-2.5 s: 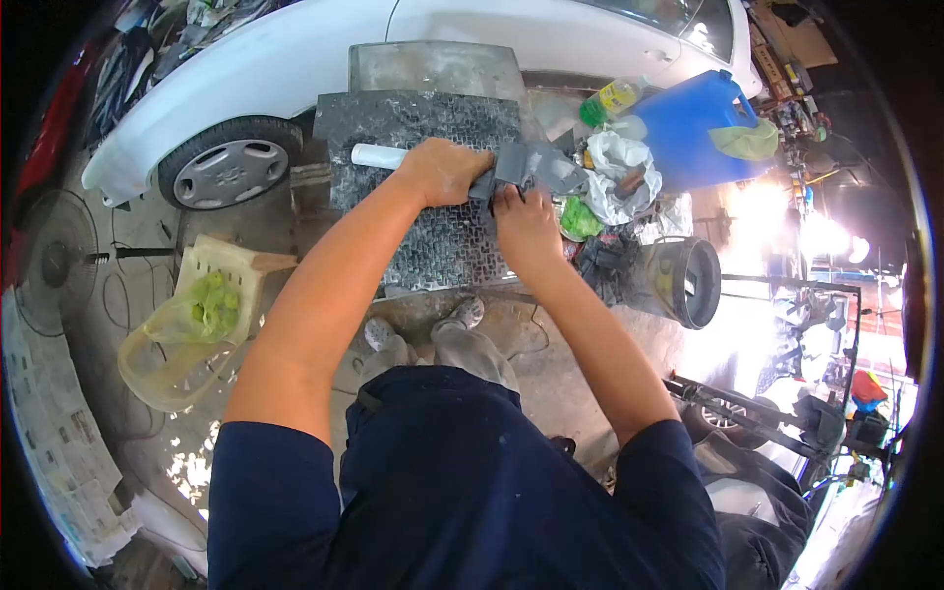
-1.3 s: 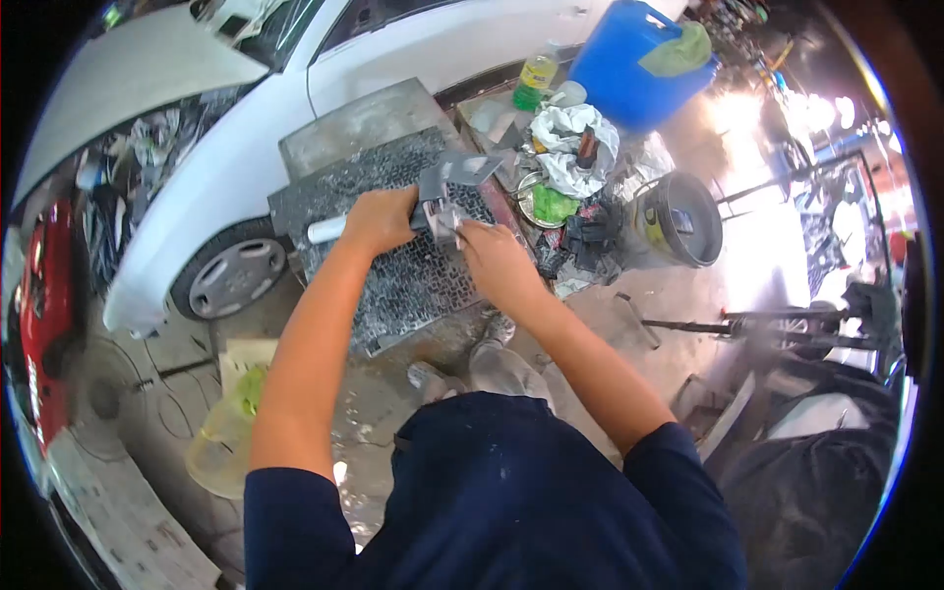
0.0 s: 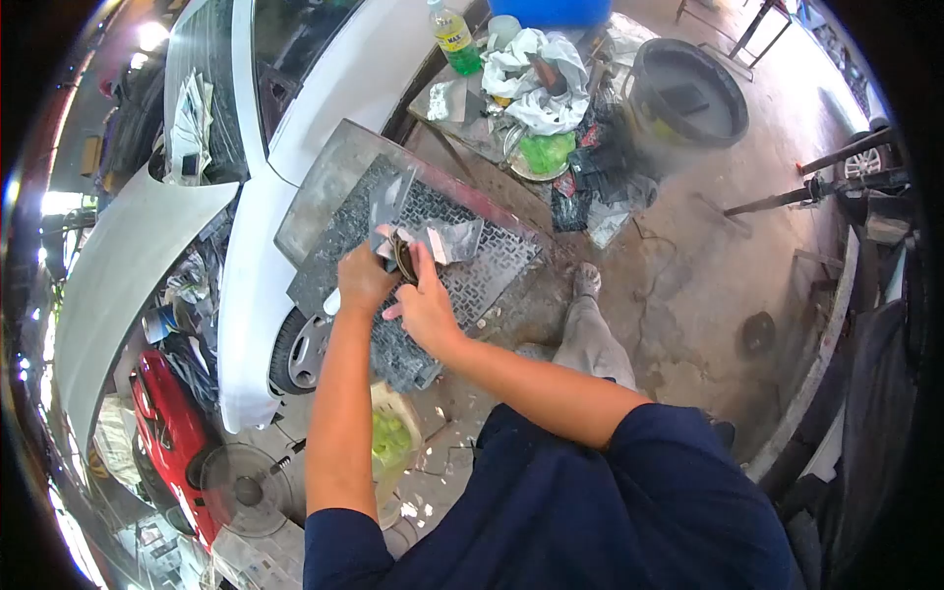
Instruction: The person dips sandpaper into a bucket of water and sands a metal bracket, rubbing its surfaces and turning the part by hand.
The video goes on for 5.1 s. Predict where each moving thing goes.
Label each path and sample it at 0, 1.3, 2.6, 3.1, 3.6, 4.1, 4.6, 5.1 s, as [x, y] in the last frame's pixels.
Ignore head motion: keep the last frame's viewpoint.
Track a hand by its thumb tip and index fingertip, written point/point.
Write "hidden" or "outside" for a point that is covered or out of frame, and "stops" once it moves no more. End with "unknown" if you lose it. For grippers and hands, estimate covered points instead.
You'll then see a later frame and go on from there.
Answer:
gray metal bracket with white tube handle: [409, 240] [412, 256] [411, 267] [411, 262] [404, 270] [407, 274] [411, 276] [407, 259]
dark folded sandpaper pad: [404, 260] [708, 251] [685, 111] [603, 107] [407, 229] [410, 232] [407, 231] [415, 225]
left hand: [405, 264]/[381, 254] [401, 286]/[402, 248] [452, 263]/[409, 242] [377, 301]/[375, 300] [358, 248]/[363, 250] stops
right hand: [403, 284]/[420, 247] [714, 259]/[709, 246] [688, 115]/[683, 107] [603, 109]/[601, 108] [428, 233]/[422, 226] [431, 232]/[427, 231] [432, 226]/[427, 226] [422, 233]/[412, 224]

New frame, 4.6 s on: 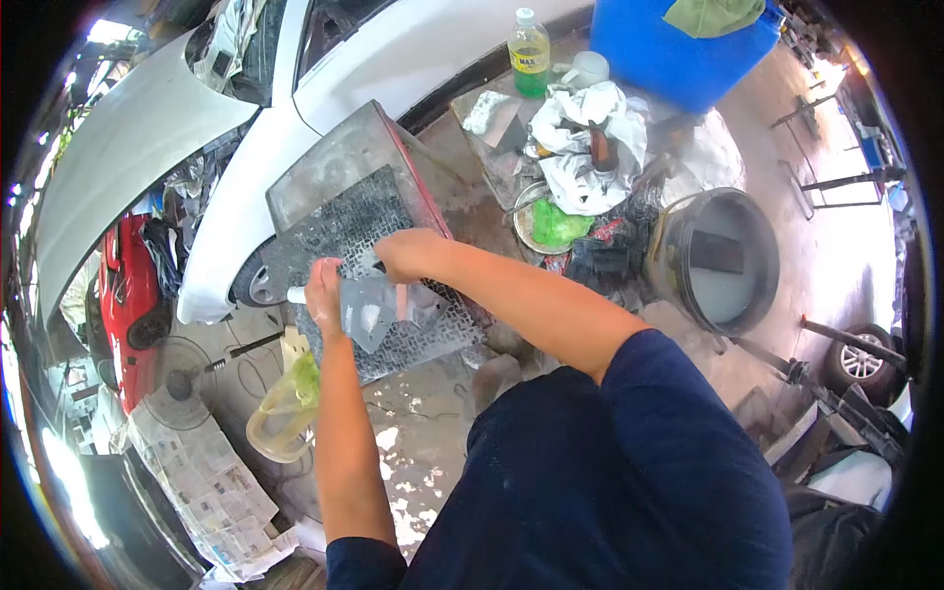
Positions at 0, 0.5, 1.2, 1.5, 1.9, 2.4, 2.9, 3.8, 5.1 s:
gray metal bracket with white tube handle: [369, 305] [371, 287] [367, 296] [370, 292] [374, 291] [377, 301] [365, 292] [360, 307] [356, 312]
dark folded sandpaper pad: [379, 267] [390, 261] [438, 274] [463, 281] [500, 291] [692, 381] [743, 288] hidden hidden
left hand: [329, 262]/[337, 262] [332, 259]/[334, 263] [326, 262]/[330, 267] [326, 260]/[329, 267] [349, 311]/[354, 282] [347, 327]/[359, 301] [349, 302]/[336, 286] [348, 312]/[340, 295] [353, 317]/[351, 311]
right hand: [402, 274]/[400, 266] [392, 274]/[388, 257] [396, 294]/[390, 271] [397, 287]/[392, 266] [493, 298]/[498, 279] [697, 376]/[701, 372] [747, 299]/[754, 282] [401, 331]/[387, 319] [403, 325]/[393, 319]

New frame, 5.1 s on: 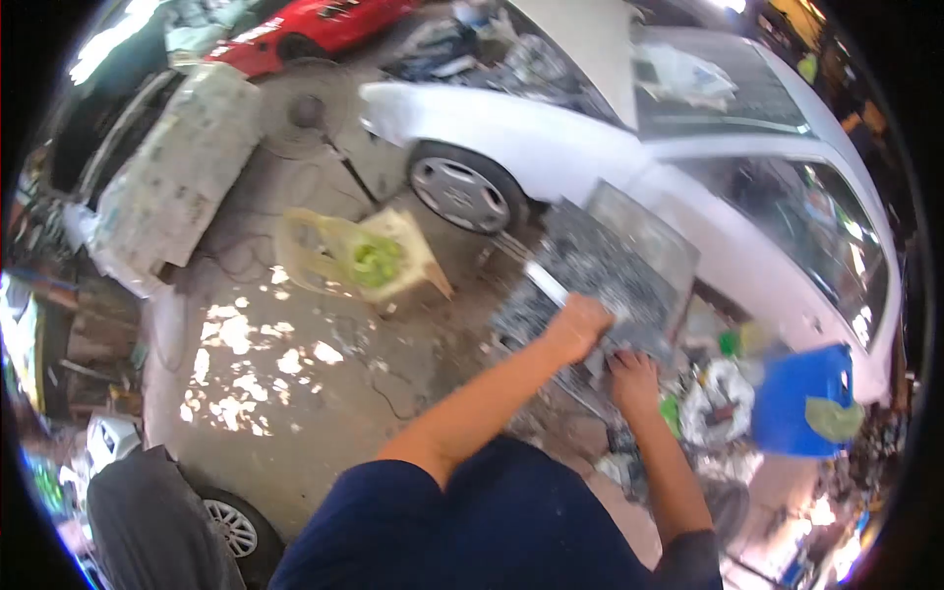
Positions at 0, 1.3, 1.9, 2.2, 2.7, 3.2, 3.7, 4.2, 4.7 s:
gray metal bracket with white tube handle: [609, 333] [612, 336] [616, 338] [611, 349] [590, 353] [590, 351] [591, 349] [587, 346] [593, 341]
dark folded sandpaper pad: hidden hidden hidden [636, 382] [583, 381] [579, 375] [582, 375] [574, 379] [590, 370]
left hand: [600, 330]/[602, 326] [599, 325]/[607, 320] [600, 326]/[614, 319] [597, 356]/[613, 332] [566, 354]/[589, 339] [567, 356]/[591, 344] [566, 353]/[591, 341] [572, 348]/[598, 338] [594, 343]/[595, 329]
right hand: [612, 373]/[606, 361] [601, 379]/[599, 368] [614, 379]/[611, 363] [633, 399]/[636, 380] [579, 393]/[593, 380] [562, 392]/[587, 375] [567, 390]/[588, 374] [562, 393]/[588, 374] [575, 383]/[605, 360]

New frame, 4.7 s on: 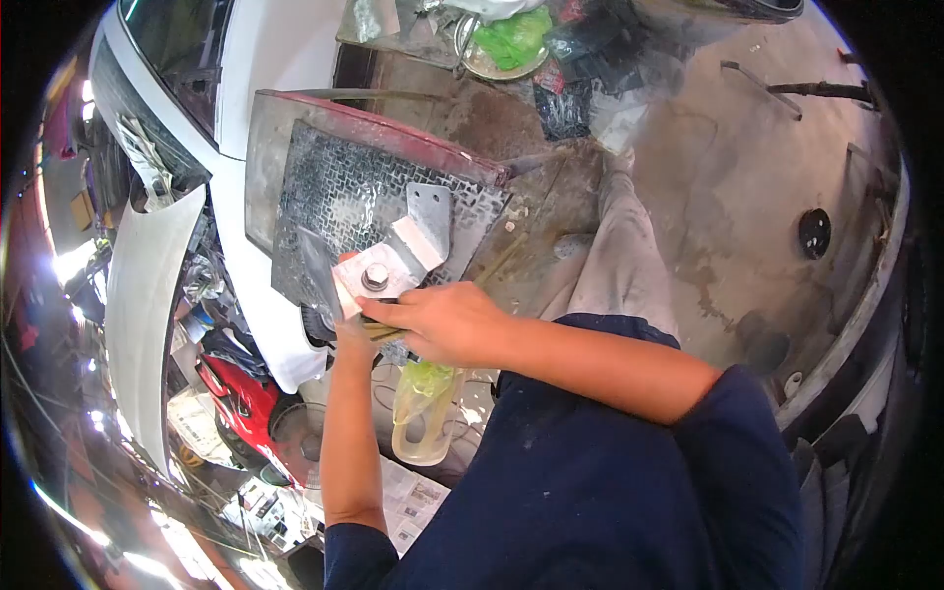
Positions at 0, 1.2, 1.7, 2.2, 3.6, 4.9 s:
dark folded sandpaper pad: [382, 320] [383, 308] [353, 293] [376, 310] [435, 302] hidden
left hand: [366, 281]/[363, 257] [391, 289]/[362, 260] [377, 279]/[354, 264] [388, 279]/[367, 264] [386, 291]/[360, 271] [383, 297]/[363, 270]
right hand: [408, 334]/[362, 301] [406, 354]/[377, 296] [393, 345]/[365, 280] [420, 368]/[384, 302] [445, 293]/[419, 296] [434, 262]/[408, 259]

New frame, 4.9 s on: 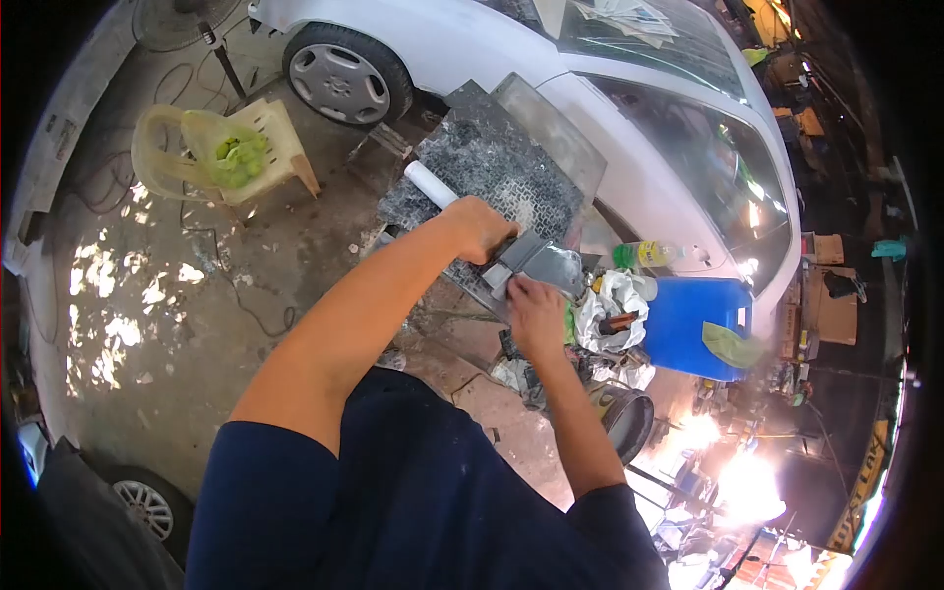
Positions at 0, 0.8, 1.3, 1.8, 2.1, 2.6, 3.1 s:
right hand: [514, 303]/[514, 282] [513, 309]/[520, 284] [505, 332]/[526, 300] [500, 304]/[523, 274] [499, 309]/[520, 283] [495, 313]/[518, 286] [475, 318]/[504, 296]

